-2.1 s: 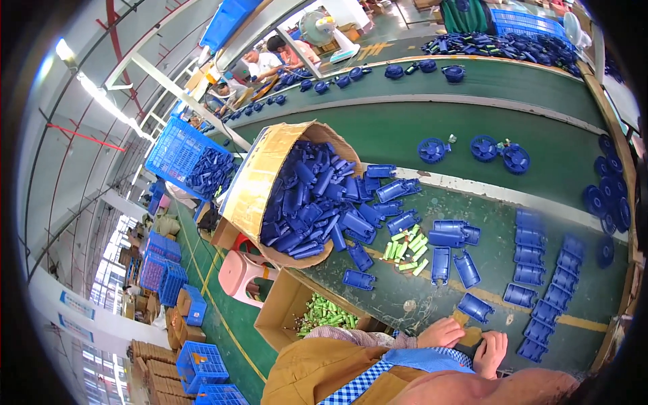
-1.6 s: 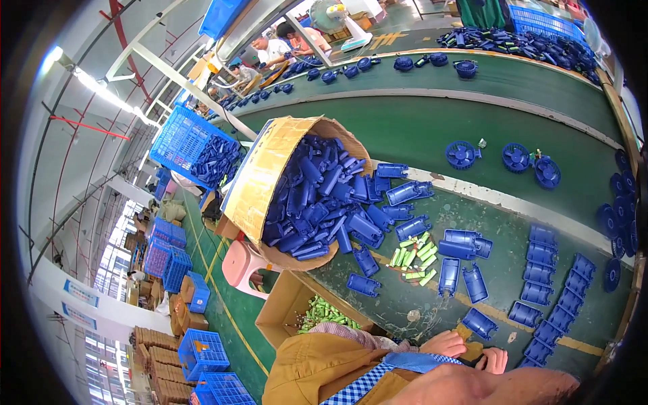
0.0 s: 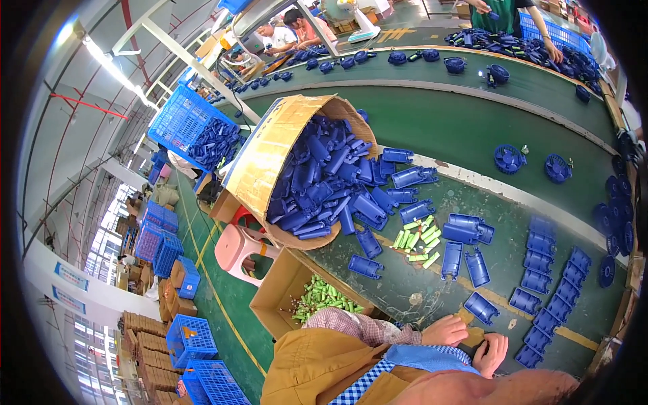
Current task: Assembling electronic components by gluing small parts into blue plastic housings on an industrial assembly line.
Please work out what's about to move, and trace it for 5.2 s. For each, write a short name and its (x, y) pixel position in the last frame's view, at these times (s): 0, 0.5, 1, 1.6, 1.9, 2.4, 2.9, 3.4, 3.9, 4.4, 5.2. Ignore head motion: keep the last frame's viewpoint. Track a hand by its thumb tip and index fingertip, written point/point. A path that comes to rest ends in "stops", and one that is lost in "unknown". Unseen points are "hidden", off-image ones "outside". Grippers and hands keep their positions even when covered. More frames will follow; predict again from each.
blue plastic housing: (481, 308) (481, 308) (481, 308) (485, 326) (503, 316) (508, 315) (511, 311) (519, 292) (532, 302) (527, 324) (527, 324)
blue plastic housing: (477, 267) (477, 267) (477, 267) (477, 275) (482, 291) (494, 341) (500, 324) (504, 307) (512, 313) (510, 333) (510, 333)
blue plastic housing: (524, 301) (524, 301) (524, 301) (524, 301) (524, 301) (524, 301) (523, 293) (524, 271) (537, 282) (532, 300) (538, 306)
blue plastic housing: (536, 281) (536, 281) (536, 281) (536, 281) (536, 281) (536, 281) (536, 281) (534, 258) (547, 268) (543, 286) (549, 291)
blue plastic housing: (538, 262) (538, 262) (538, 262) (538, 262) (538, 262) (538, 262) (538, 262) (541, 244) hidden hidden hidden
blue plastic housing: (541, 244) (541, 244) (541, 244) (541, 244) (541, 244) (541, 244) (541, 244) (545, 233) (554, 246) (563, 261) (562, 260)
blue plastic housing: (542, 227) (542, 227) (542, 227) (542, 227) (542, 227) (542, 227) (542, 227) (545, 220) (562, 234) (568, 240) (569, 244)
left hand: (459, 340)/(463, 337) (455, 344)/(457, 341) (463, 291)/(470, 283) (468, 273)/(472, 265) (474, 282)/(478, 278) (489, 328)/(504, 318) (497, 314)/(519, 295) (537, 240)/(541, 219) (554, 256)/(559, 235) (551, 269)/(562, 246) (531, 301)/(548, 279)
right hand: (486, 343)/(487, 338) (484, 346)/(485, 341) (481, 342)/(483, 336) (486, 338)/(491, 333) (502, 330)/(507, 328) (507, 345)/(513, 339) (486, 337)/(503, 322) (472, 324)/(496, 304) (482, 327)/(506, 309) (504, 345)/(531, 329) (537, 327)/(555, 314)

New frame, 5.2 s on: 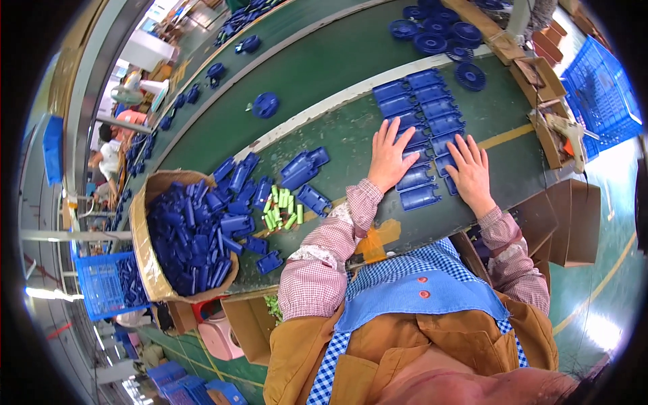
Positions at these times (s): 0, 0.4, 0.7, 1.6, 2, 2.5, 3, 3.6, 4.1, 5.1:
blue plastic housing: (317, 158) (317, 158) (317, 158) (317, 158) (331, 146) (350, 135) (346, 139) stops
blue plastic housing: (301, 176) (301, 176) (301, 176) (311, 166) (323, 164) (340, 148) (362, 168) (363, 175) (405, 232) (469, 197)
blue plastic housing: (295, 166) (295, 166) (295, 166) hidden hidden hidden hidden (364, 163) (362, 183) (359, 182)
left hand: (415, 157)/(409, 129) (311, 173)/(296, 142) (355, 176)/(337, 144) (310, 180)/(298, 149) (318, 172)/(315, 147) (343, 161)/(332, 130) (369, 180)/(352, 152) (348, 172)/(347, 168) (405, 220)/(401, 217) (340, 196)/(338, 186)
right hand: (448, 168)/(451, 144) (443, 179)/(445, 149) (415, 222)/(407, 195) (433, 207)/(427, 190) (435, 211)/(429, 195) (431, 219)/(427, 203) (427, 221)/(423, 207) (426, 220)/(422, 208) (424, 232)/(418, 223) (480, 207)/(480, 201)

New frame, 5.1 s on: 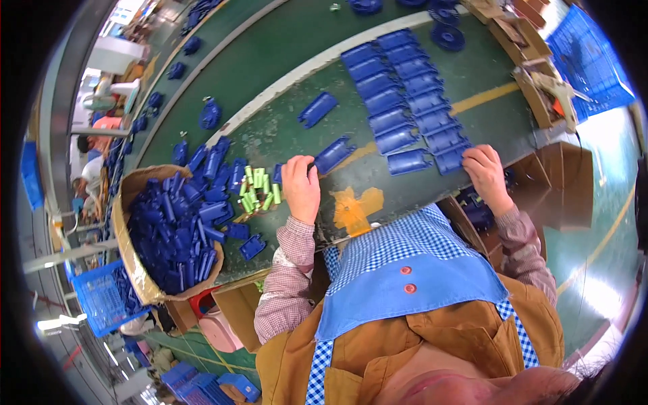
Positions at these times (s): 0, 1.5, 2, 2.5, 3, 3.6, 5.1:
blue plastic housing: (409, 161) (411, 152) (407, 174) stops
blue plastic housing: (278, 174) (278, 174) (278, 174) (298, 174) (302, 167) (306, 157) (332, 112)
blue plastic housing: (333, 154) (414, 175) hidden hidden hidden hidden hidden
left hand: (314, 171)/(310, 161) (406, 169)/(401, 138) (359, 161)/(354, 134) (300, 166)/(297, 161) (302, 130)/(292, 122) (337, 126)/(331, 131) (238, 129)/(234, 111)
right hand: (466, 169)/(465, 163) (451, 169)/(446, 146) (457, 158)/(452, 135) (466, 154)/(461, 135) (457, 154)/(453, 135) (463, 151)/(458, 134) (467, 153)/(461, 134)

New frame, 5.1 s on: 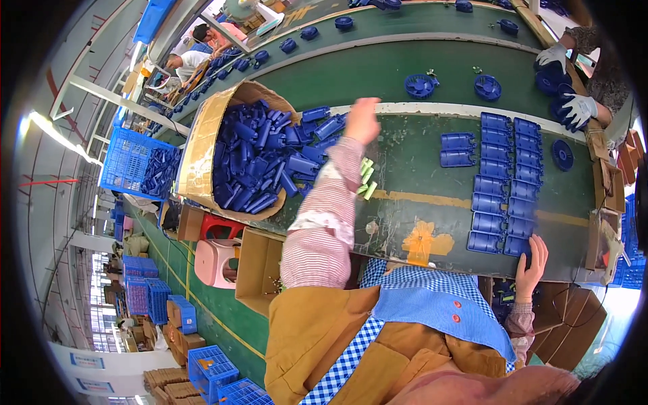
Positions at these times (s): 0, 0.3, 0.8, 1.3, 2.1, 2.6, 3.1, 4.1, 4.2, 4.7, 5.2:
blue plastic housing: (458, 159) (458, 159) (458, 159) (458, 159) (458, 159) (458, 159) (449, 161) (433, 157) stops
blue plastic housing: (457, 142) (457, 142) (457, 142) (457, 142) (457, 142) (457, 142) (457, 142) (439, 161) stops
blue plastic housing: (343, 153) (343, 153) (343, 153) (343, 153) (359, 135) (387, 126) (417, 125) (447, 144) (441, 145) (448, 148) (448, 148)
blue plastic housing: (330, 127) (330, 127) (334, 122) (332, 129) (343, 115) (376, 101) (410, 99) (445, 110) (445, 110) (440, 113) (428, 117)
blue plastic housing: hidden hidden hidden hidden hidden hidden hidden (414, 139) (413, 139) (421, 146) (419, 156)
blue plastic housing: hidden hidden hidden hidden hidden hidden hidden (401, 111) (394, 120) (382, 127) (382, 127)
left hand: (372, 118)/(377, 102) (331, 132)/(329, 111) (333, 138)/(330, 117) (337, 156)/(328, 125) (354, 144)/(352, 121) (375, 130)/(377, 108) (405, 128)/(410, 107) (401, 118)/(399, 109) (392, 124)/(390, 106) (409, 150)/(420, 133) (407, 161)/(410, 154)

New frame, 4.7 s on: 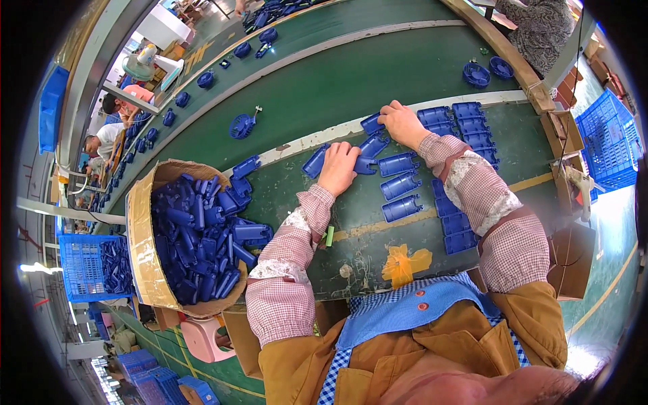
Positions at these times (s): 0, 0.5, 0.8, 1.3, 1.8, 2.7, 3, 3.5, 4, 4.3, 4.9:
blue plastic housing: (402, 209) (402, 209) (402, 209) (402, 209) (402, 209) (402, 209) (412, 237) (411, 237) (423, 230) stops
blue plastic housing: (399, 186) (399, 186) (399, 186) (399, 186) (399, 186) (399, 186) (412, 213) (416, 213) stops
blue plastic housing: (374, 124) (361, 131) (370, 140) (375, 144) (380, 155) (391, 160) (405, 160) hidden hidden hidden hidden
blue plastic housing: (373, 146) (373, 146) (375, 156) (381, 163) (386, 174) (391, 178) (407, 175) hidden hidden hidden hidden
blue plastic housing: (363, 166) (365, 177) (360, 174) (323, 160) (330, 159) (382, 142) (399, 142) hidden hidden hidden hidden
blue plastic housing: (317, 161) (317, 161) (317, 161) (313, 147) (319, 144) (373, 125) (387, 123) (405, 125) (399, 124) stops
left hand: (353, 174)/(359, 153) (354, 187)/(355, 179) (351, 187)/(350, 180) (312, 159)/(307, 154) (318, 159)/(315, 154) (380, 146)/(372, 126) (402, 148)/(392, 130) (410, 134)/(387, 113) (277, 281)/(264, 270) (294, 277)/(286, 264) (289, 274)/(285, 268)
right hand: (388, 126)/(381, 123) (373, 135)/(371, 135) (381, 152)/(380, 144) (389, 154)/(386, 151) (395, 165)/(391, 162) (420, 257)/(411, 227) (407, 245)/(391, 229) (428, 244)/(410, 224) (453, 237)/(441, 213) (445, 241)/(430, 219) (439, 247)/(424, 227)

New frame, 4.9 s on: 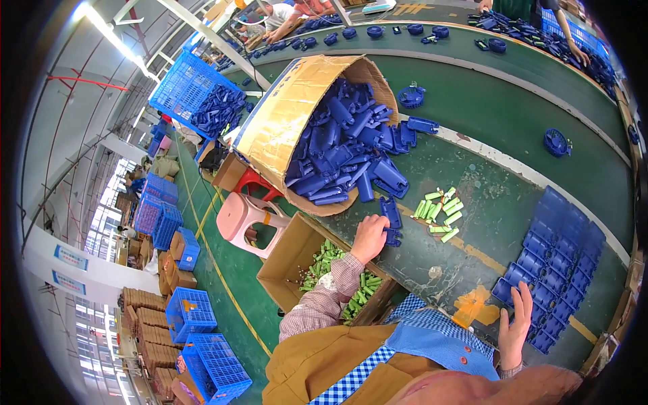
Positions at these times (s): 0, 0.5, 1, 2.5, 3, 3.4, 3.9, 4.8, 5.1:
blue plastic housing: (391, 237) (360, 219) (382, 208) (507, 306) (502, 313) stops
blue plastic housing: (391, 214) (391, 214) (394, 210) (494, 322) (486, 336) (512, 333) (564, 273) (518, 192) (521, 192)
left hand: (382, 233)/(385, 226) (354, 216)/(351, 212) (393, 213)/(377, 206) (481, 316)/(494, 309) (491, 299)/(504, 269) (503, 302)/(514, 270) (543, 213)/(540, 181) (442, 200)/(443, 180) (444, 198)/(439, 180)

